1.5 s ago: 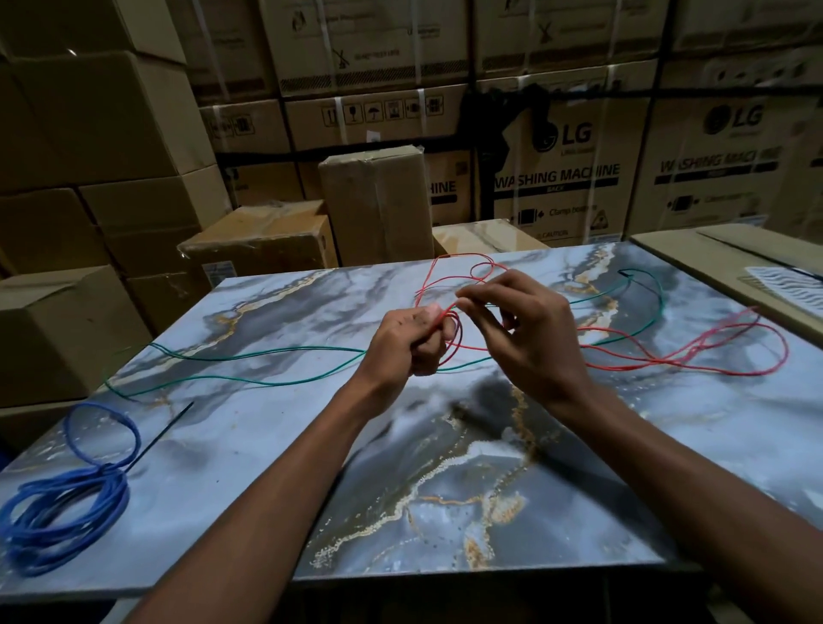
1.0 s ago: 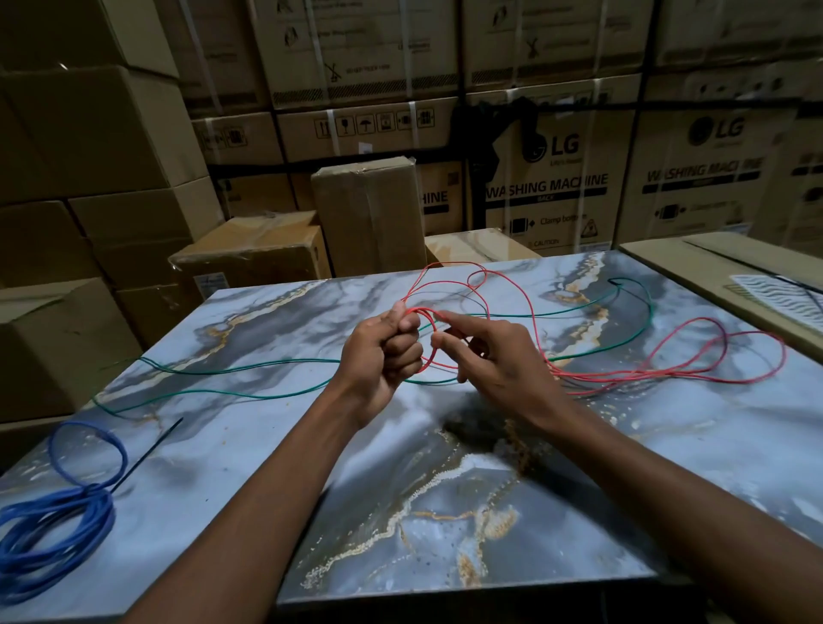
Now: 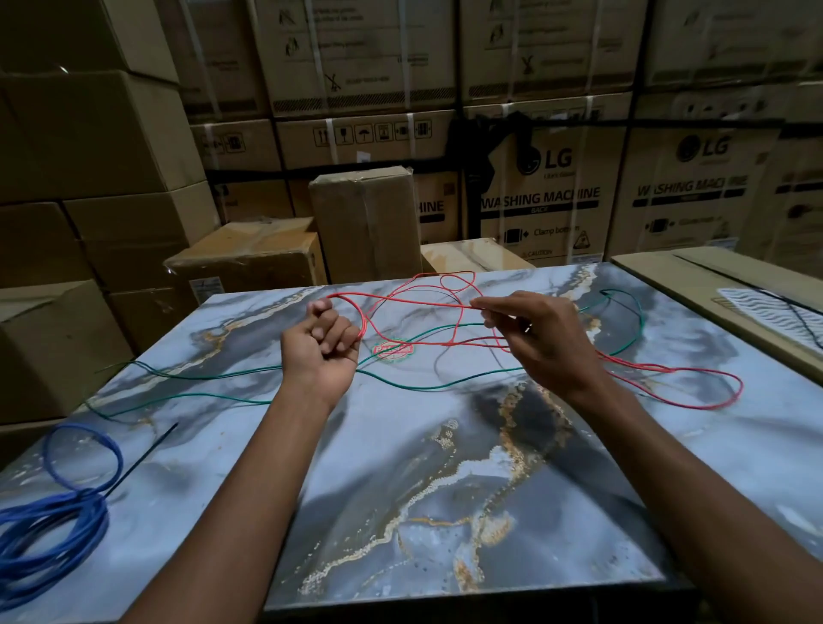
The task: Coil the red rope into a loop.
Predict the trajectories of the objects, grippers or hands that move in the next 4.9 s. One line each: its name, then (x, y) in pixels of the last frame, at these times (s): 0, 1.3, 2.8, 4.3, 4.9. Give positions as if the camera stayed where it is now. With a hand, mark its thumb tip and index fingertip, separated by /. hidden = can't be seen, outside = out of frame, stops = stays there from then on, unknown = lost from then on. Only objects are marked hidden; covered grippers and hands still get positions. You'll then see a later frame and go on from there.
red rope: (424, 309) (436, 343) (389, 311) (405, 334) (387, 354)
left hand: (334, 313)/(324, 307) (406, 314)/(397, 341) (300, 316)/(312, 329) (367, 309)/(372, 322) (336, 309)/(359, 308)
right hand: (492, 312)/(475, 296) (477, 339)/(495, 328) (601, 264)/(592, 298) (466, 342)/(449, 323) (426, 397)/(418, 395)

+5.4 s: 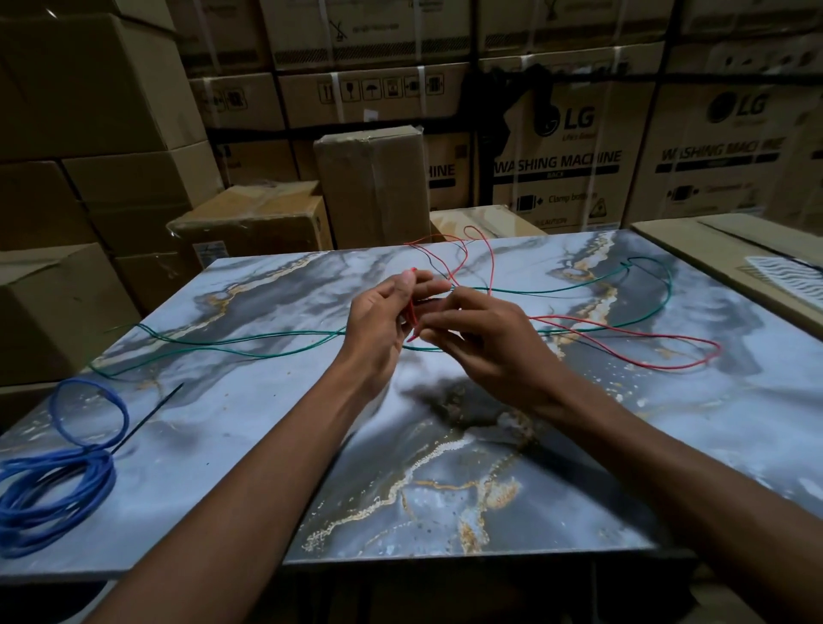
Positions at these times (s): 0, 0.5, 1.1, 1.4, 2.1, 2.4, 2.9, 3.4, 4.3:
red rope: (414, 315) (472, 320) (393, 285) (372, 290) (374, 309) (404, 308) (465, 319) (438, 303) (342, 293)
left hand: (409, 275)/(432, 281) (438, 289)/(461, 314) (355, 270)/(359, 275) (333, 283)/(335, 280) (348, 268)/(370, 272) (397, 270)/(419, 286) (438, 288)/(455, 325) (401, 273)/(409, 296) (305, 287)/(301, 281)
right hand: (426, 326)/(419, 318) (468, 280)/(466, 266) (504, 259)/(503, 264) (487, 304)/(466, 289) (428, 356)/(409, 359) (431, 330)/(420, 326) (473, 277)/(470, 269) (478, 289)/(469, 291) (474, 334)/(445, 325)

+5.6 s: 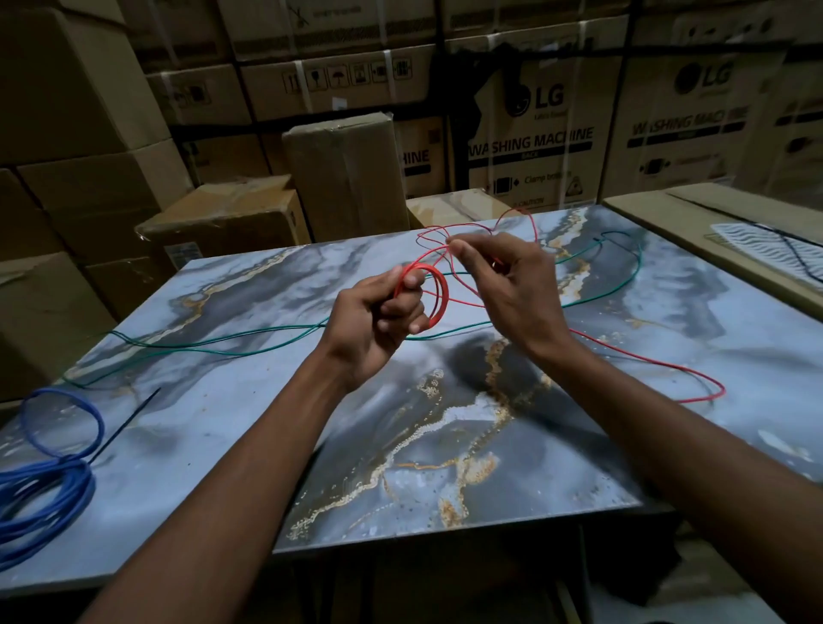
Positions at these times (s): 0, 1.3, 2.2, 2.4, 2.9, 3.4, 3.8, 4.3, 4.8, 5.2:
red rope: (441, 291) (361, 276) (427, 303) (396, 283) (348, 268) (318, 284) (368, 278) (396, 301) (413, 311) (401, 285)
left hand: (404, 269)/(416, 287) (320, 262)/(337, 269) (390, 272)/(398, 296) (352, 264)/(356, 277) (314, 271)/(308, 269) (285, 287)/(284, 283) (325, 253)/(346, 274) (368, 271)/(382, 301) (385, 278)/(385, 307) (358, 259)/(358, 279)
right hand: (458, 240)/(454, 234) (411, 337)/(404, 342) (445, 264)/(439, 260) (442, 274)/(435, 278) (457, 276)/(463, 285) (449, 290)/(417, 277) (434, 292)/(421, 257) (459, 249)/(479, 207) (431, 283)/(431, 280) (445, 271)/(441, 269)

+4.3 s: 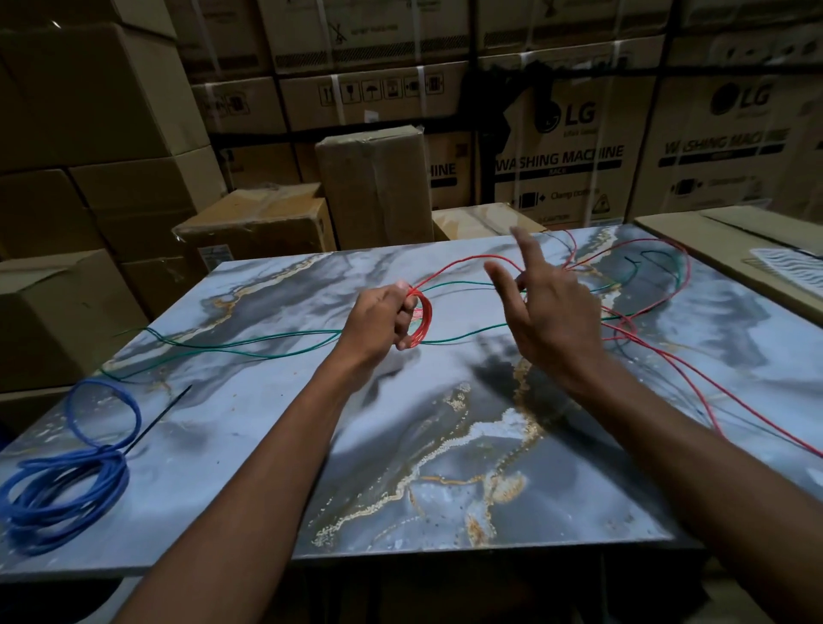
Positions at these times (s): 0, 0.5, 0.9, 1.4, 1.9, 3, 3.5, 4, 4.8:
red rope: (426, 313) (443, 323) (432, 297) (355, 295) (413, 302) (456, 304) (427, 295) (342, 284) (412, 300)
left hand: (399, 281)/(411, 311) (416, 290)/(415, 318) (391, 269)/(391, 289) (317, 293)/(318, 290) (396, 278)/(417, 306) (418, 281)/(425, 305) (384, 273)/(386, 287) (313, 291)/(304, 283) (393, 274)/(415, 297)
right hand: (492, 264)/(513, 223) (462, 296)/(462, 293) (477, 285)/(472, 282) (464, 343)/(432, 327) (438, 316)/(430, 306) (460, 292)/(451, 312) (489, 287)/(476, 271) (502, 289)/(479, 267) (424, 335)/(414, 329)

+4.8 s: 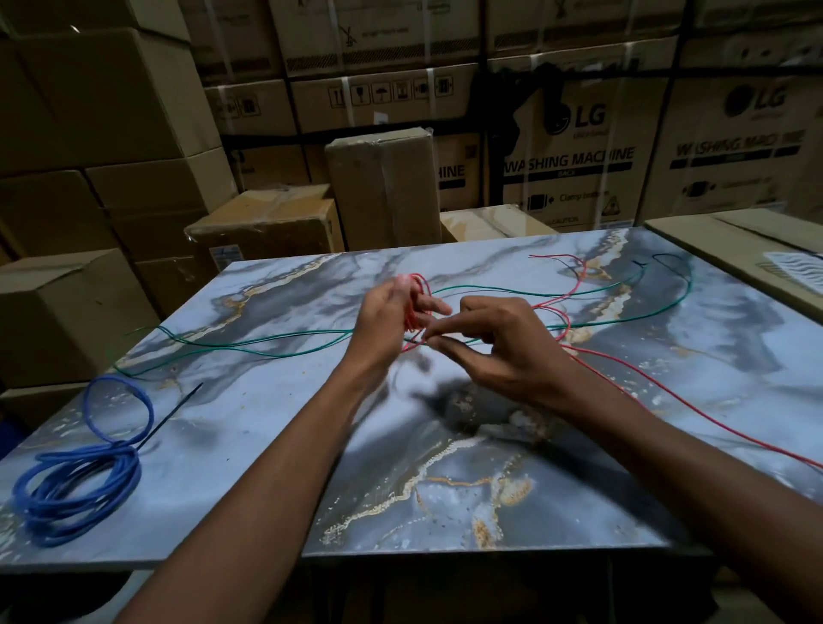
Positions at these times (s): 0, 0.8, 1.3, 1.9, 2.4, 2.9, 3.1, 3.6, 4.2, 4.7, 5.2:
red rope: (420, 301) (455, 314) (456, 309) (400, 293) (443, 308) (464, 336) (444, 300) (350, 297) (419, 309) (474, 324) (422, 292)
left hand: (401, 275)/(424, 298) (419, 285)/(419, 306) (416, 278)/(417, 299) (363, 285)/(360, 290) (406, 277)/(413, 299) (438, 297)/(431, 320) (406, 275)/(401, 290) (317, 302)/(309, 297) (402, 280)/(420, 306) (444, 285)/(458, 326) (378, 268)/(382, 287)
right hand: (433, 336)/(423, 330) (458, 307)/(442, 301) (466, 292)/(463, 311) (539, 328)/(526, 291) (477, 282)/(468, 256) (503, 271)/(494, 266) (495, 282)/(487, 276) (506, 299)/(479, 281) (453, 318)/(433, 314) (489, 269)/(491, 269) (521, 321)/(533, 302)

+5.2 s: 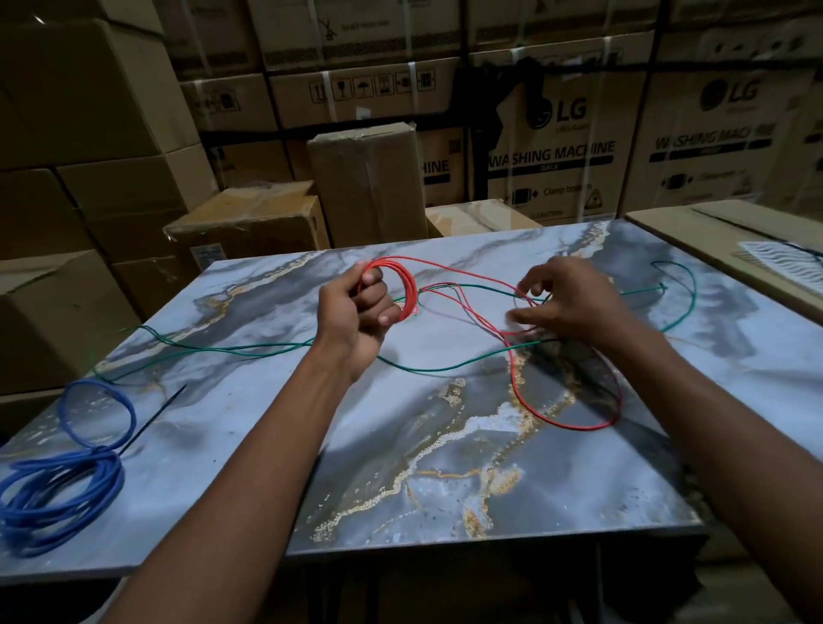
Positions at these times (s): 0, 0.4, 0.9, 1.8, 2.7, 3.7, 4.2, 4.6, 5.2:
red rope: (409, 287) (342, 291) (423, 304) (443, 317) (438, 318) (463, 331) (459, 333) (462, 332) (435, 297)
left hand: (363, 264)/(368, 282) (304, 292)/(302, 292) (390, 269)/(399, 297) (413, 279)/(411, 306) (407, 284)/(409, 308) (426, 305)/(439, 336) (427, 301)/(439, 333) (431, 294)/(443, 328) (388, 267)/(395, 284)
right hand: (507, 314)/(519, 295) (541, 293)/(530, 281) (463, 269)/(456, 256) (463, 291)/(460, 307) (458, 302)/(452, 318) (487, 328)/(489, 340) (485, 329)/(491, 341) (489, 308)/(483, 323) (479, 304)/(457, 289)

